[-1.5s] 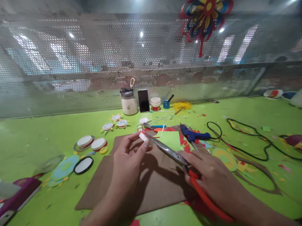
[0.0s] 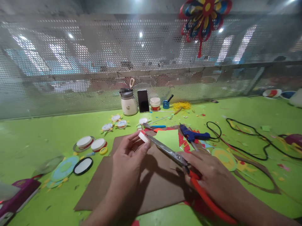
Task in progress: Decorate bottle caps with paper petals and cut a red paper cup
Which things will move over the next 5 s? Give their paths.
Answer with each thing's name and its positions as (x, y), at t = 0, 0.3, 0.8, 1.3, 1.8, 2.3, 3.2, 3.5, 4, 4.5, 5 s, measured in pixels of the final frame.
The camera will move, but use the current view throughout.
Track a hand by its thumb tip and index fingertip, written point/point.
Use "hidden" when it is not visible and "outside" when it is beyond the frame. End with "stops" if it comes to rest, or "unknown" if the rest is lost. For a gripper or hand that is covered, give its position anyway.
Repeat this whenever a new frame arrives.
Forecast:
left hand: (154, 140)/(144, 131) (155, 140)/(144, 132) (154, 139)/(145, 131) (147, 137)/(140, 129) (144, 139)/(140, 129) (146, 139)/(140, 130) (148, 139)/(141, 129) (148, 139)/(140, 129) (144, 138)/(140, 129) stops
right hand: (191, 170)/(177, 157) (190, 170)/(177, 158) (191, 170)/(177, 156) (189, 168)/(180, 166) (189, 170)/(176, 157) stops

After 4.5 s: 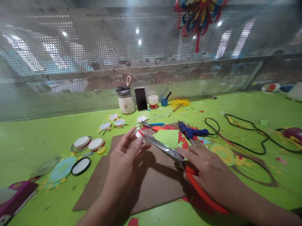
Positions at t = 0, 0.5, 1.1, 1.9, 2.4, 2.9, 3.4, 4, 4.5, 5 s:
left hand: (143, 138)/(136, 128) (142, 137)/(141, 134) (141, 137)/(140, 133) (144, 138)/(140, 133) (146, 139)/(140, 132) (145, 137)/(140, 132) (148, 137)/(140, 131) (148, 137)/(139, 131) (148, 138)/(139, 132) (139, 137)/(137, 130)

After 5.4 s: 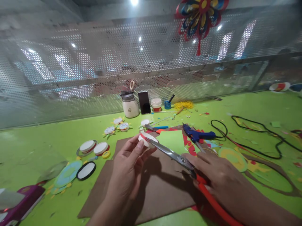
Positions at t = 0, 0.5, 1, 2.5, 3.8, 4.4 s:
left hand: (145, 141)/(144, 135) (146, 141)/(145, 137) (146, 143)/(144, 137) (149, 141)/(143, 133) (154, 143)/(144, 132) (154, 145)/(144, 134)

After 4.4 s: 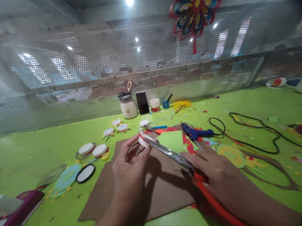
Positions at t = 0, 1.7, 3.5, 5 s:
red-and-white paper cup base: (145, 141) (140, 139) (132, 137) (137, 138)
large scissors with red and yellow handles: (193, 171) (195, 158) (200, 167) (193, 163)
left hand: (152, 145)/(141, 135) (134, 140)/(136, 134) (139, 143)/(131, 126) (138, 138)/(135, 127)
right hand: (197, 172)/(181, 158) (192, 164)/(195, 171) (199, 177)/(181, 166) (186, 172)/(177, 164)

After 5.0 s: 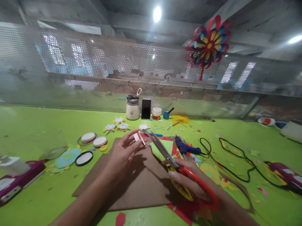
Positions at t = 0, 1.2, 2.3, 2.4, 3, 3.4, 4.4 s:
red-and-white paper cup base: (139, 139) (132, 138) (132, 136) (131, 135) (134, 135) (136, 136) (136, 141)
large scissors with red and yellow handles: (178, 169) (177, 170) (172, 169) (171, 168) (168, 178) (167, 181) (168, 173)
left hand: (141, 139)/(140, 129) (130, 132)/(137, 133) (134, 137)/(130, 132) (134, 137)/(129, 130) (139, 139)/(134, 128) (142, 141)/(136, 128) (132, 133)/(142, 137)
right hand: (171, 173)/(165, 167) (173, 175)/(164, 167) (169, 175)/(166, 162) (168, 175)/(166, 162) (168, 183)/(164, 171) (168, 188)/(163, 179) (170, 180)/(165, 168)

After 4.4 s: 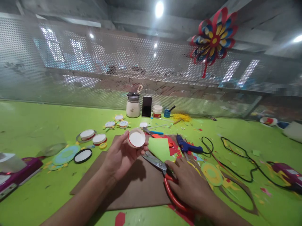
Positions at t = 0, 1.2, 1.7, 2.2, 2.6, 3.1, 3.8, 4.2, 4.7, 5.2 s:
red-and-white paper cup base: (136, 138) (154, 172) (150, 174) stops
large scissors with red and yellow handles: (168, 172) (170, 164) (171, 166) stops
small red paper cutout: (120, 219) (120, 219) (120, 219) (120, 219) outside outside outside outside outside (137, 211)
left hand: (132, 131)/(142, 135) (165, 178)/(152, 176) (152, 175)/(151, 165) (149, 183)/(157, 167) (151, 184)/(157, 165) (150, 184)/(155, 151) (151, 186)/(155, 150) (150, 186)/(155, 149) (151, 185)/(156, 151) (149, 185)/(155, 160)
right hand: (170, 179)/(166, 166) (171, 171)/(170, 158) (171, 170)/(173, 159) outside/(129, 225) outside outside outside outside outside (136, 212)/(139, 212)

